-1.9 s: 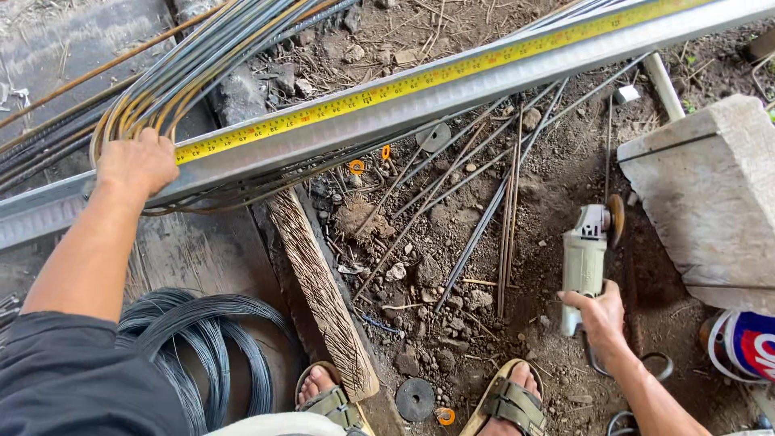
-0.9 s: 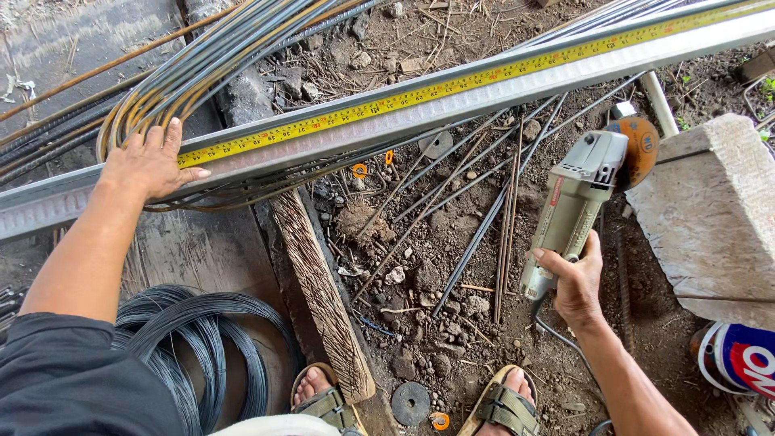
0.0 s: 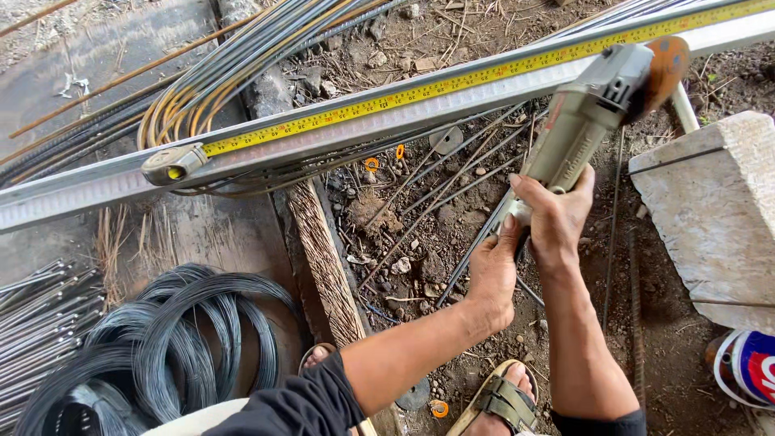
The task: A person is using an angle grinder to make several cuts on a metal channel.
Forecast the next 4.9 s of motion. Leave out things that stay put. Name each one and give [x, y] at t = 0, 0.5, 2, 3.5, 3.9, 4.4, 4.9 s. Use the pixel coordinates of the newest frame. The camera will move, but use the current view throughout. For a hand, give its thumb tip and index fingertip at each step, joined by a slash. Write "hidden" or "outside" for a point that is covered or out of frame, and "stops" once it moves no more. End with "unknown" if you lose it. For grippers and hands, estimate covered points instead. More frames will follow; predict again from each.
grey-green angle grinder: [584, 121] [456, 109] [432, 86] [629, 63] [462, 96] [434, 90] [435, 92]
tape measure with yellow blade: [173, 163] [173, 163] [173, 163] [480, 289] [442, 341] stops
left hand: [521, 216]/[529, 237] [438, 162]/[442, 171] [455, 112]/[447, 113] [485, 301]/[469, 296] [430, 123]/[450, 137] [458, 123]/[447, 118] [459, 123]/[449, 120]
right hand: [509, 183]/[561, 159] [434, 183]/[472, 136] [420, 145]/[443, 128] [570, 140]/[611, 80] [441, 171]/[473, 120] [426, 154]/[448, 128] [424, 151]/[449, 124]

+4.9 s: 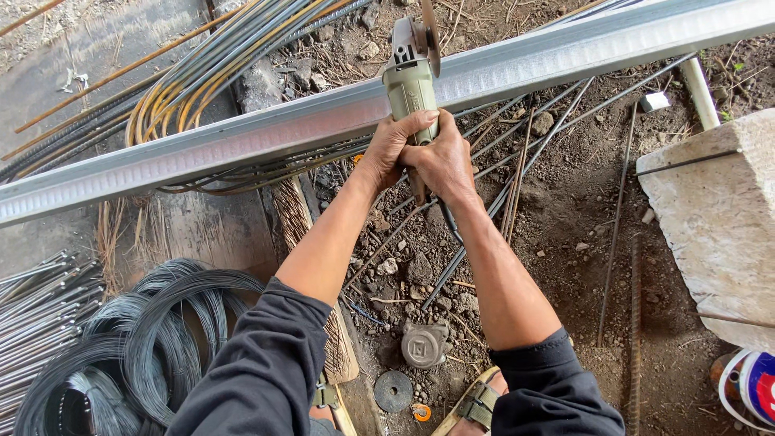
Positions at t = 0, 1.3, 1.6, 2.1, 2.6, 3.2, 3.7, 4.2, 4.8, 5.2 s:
grey-green angle grinder: [412, 88] [410, 83] [409, 84] [400, 112] [415, 127] [420, 122] [419, 123] [420, 128] [421, 130] [426, 140]
left hand: [438, 122]/[432, 118] [438, 117]/[433, 115] [437, 118]/[433, 114] [433, 148]/[426, 140] [449, 161]/[438, 151] [452, 156]/[443, 148] [453, 158]/[442, 151] [454, 161]/[443, 154] [454, 167]/[443, 157] [463, 177]/[450, 164]
right hand: [396, 153]/[428, 123] [395, 153]/[424, 127] [395, 151]/[426, 127] [391, 186]/[426, 141] [401, 195]/[433, 157] [405, 192]/[438, 156] [409, 191]/[442, 156] [405, 194]/[438, 158] [409, 195]/[439, 159] [405, 210]/[439, 170]

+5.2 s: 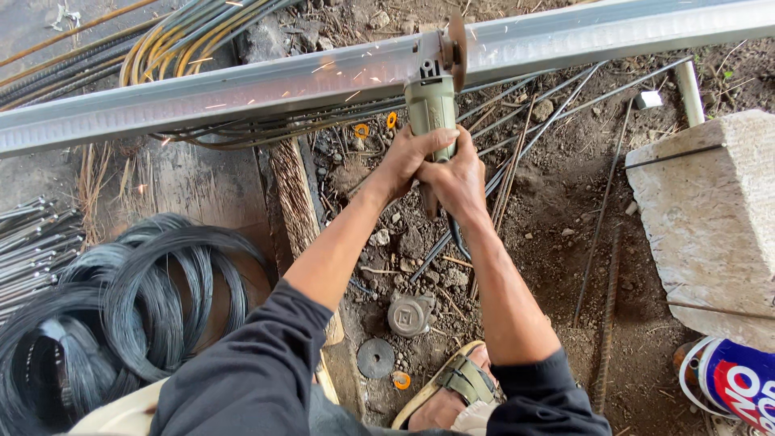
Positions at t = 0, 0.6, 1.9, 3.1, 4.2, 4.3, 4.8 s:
grey-green angle grinder: [432, 102] [555, 70] [421, 47] [424, 44] [564, 50] [578, 58] [551, 41]
long silver metal channel: [387, 68] [387, 58] [384, 47] [386, 45] [389, 66] [388, 70] [383, 41]
left hand: [466, 140]/[452, 130] [275, 93]/[315, 57] [277, 90]/[309, 72] [283, 86]/[299, 69] [269, 108]/[272, 88] [269, 114]/[270, 91] [298, 99]/[295, 29]
right hand: [406, 170]/[442, 135] [505, 146]/[537, 102] [394, 110]/[432, 69] [400, 108]/[436, 66] [515, 115]/[557, 52] [531, 117]/[617, 48] [507, 113]/[541, 67]

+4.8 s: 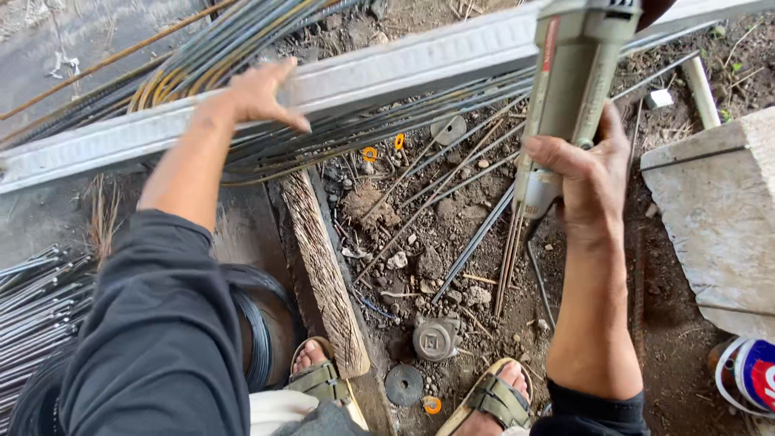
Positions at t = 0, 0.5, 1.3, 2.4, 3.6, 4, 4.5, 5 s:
grey-green angle grinder: [574, 75] [523, 75] [439, 84] [417, 68] [425, 87] [428, 93] [430, 99] [431, 102]
left hand: [308, 137]/[298, 67] [312, 146]/[287, 72] [306, 131]/[278, 80] [298, 140]/[289, 80] stops
right hand: [535, 152]/[562, 98] [492, 141]/[515, 101] [413, 161]/[455, 103] [401, 126]/[429, 91] [408, 135]/[432, 108] [410, 143]/[434, 117] [412, 150]/[437, 114] [413, 155]/[437, 118]

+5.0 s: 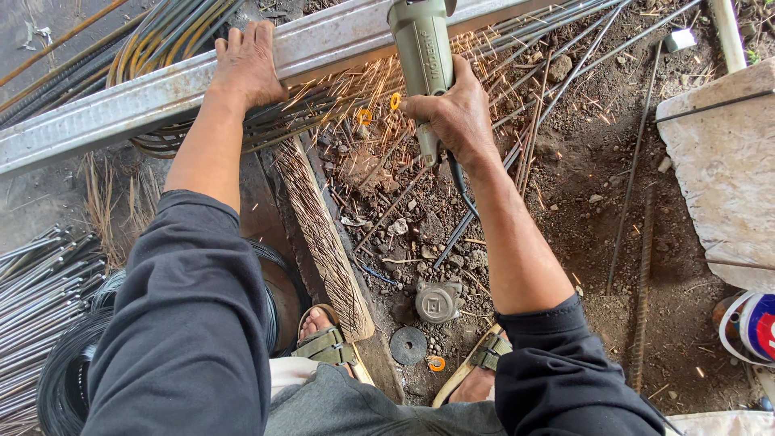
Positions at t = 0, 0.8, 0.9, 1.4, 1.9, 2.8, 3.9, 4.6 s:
grey-green angle grinder: [424, 51] [425, 57] [425, 57] [426, 65] [457, 77] [407, 10] stops
long silver metal channel: [378, 28] [379, 28] [379, 28] [380, 30] [384, 22] [363, 4] [369, 6] [371, 6]
left hand: [293, 99]/[272, 37] [288, 103]/[271, 38] [288, 104]/[271, 39] [286, 104]/[272, 38] [280, 84]/[276, 24] [251, 46]/[264, 39] [271, 50]/[271, 32] [259, 46]/[269, 32]
right hand: [405, 113]/[431, 70] [407, 120]/[432, 76] [408, 121]/[434, 74] [409, 127]/[441, 79] [432, 151]/[472, 90] [385, 75]/[425, 16] [389, 65]/[419, 19] [389, 73]/[421, 30]

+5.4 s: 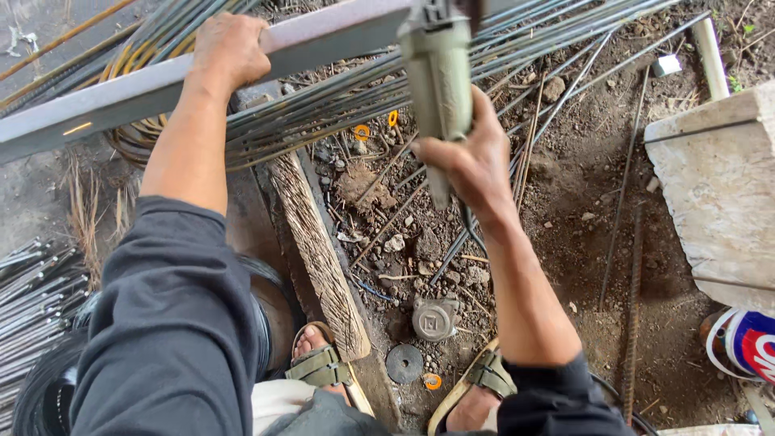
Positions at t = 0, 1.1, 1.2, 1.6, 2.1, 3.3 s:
grey-green angle grinder: [438, 75] [426, 97] [419, 91] [422, 82] [421, 81] [423, 95]
long silver metal channel: [381, 22] [369, 85] [365, 84] [371, 85] stops
left hand: [254, 65]/[266, 47] [298, 143]/[279, 85] [299, 144]/[280, 88] [300, 143]/[282, 89] [299, 143]/[283, 88] [287, 137]/[280, 85]
right hand: [414, 153]/[452, 92] [409, 166]/[441, 114] [402, 157]/[443, 99] [406, 146]/[431, 105] [403, 145]/[427, 114] [404, 157]/[434, 120]

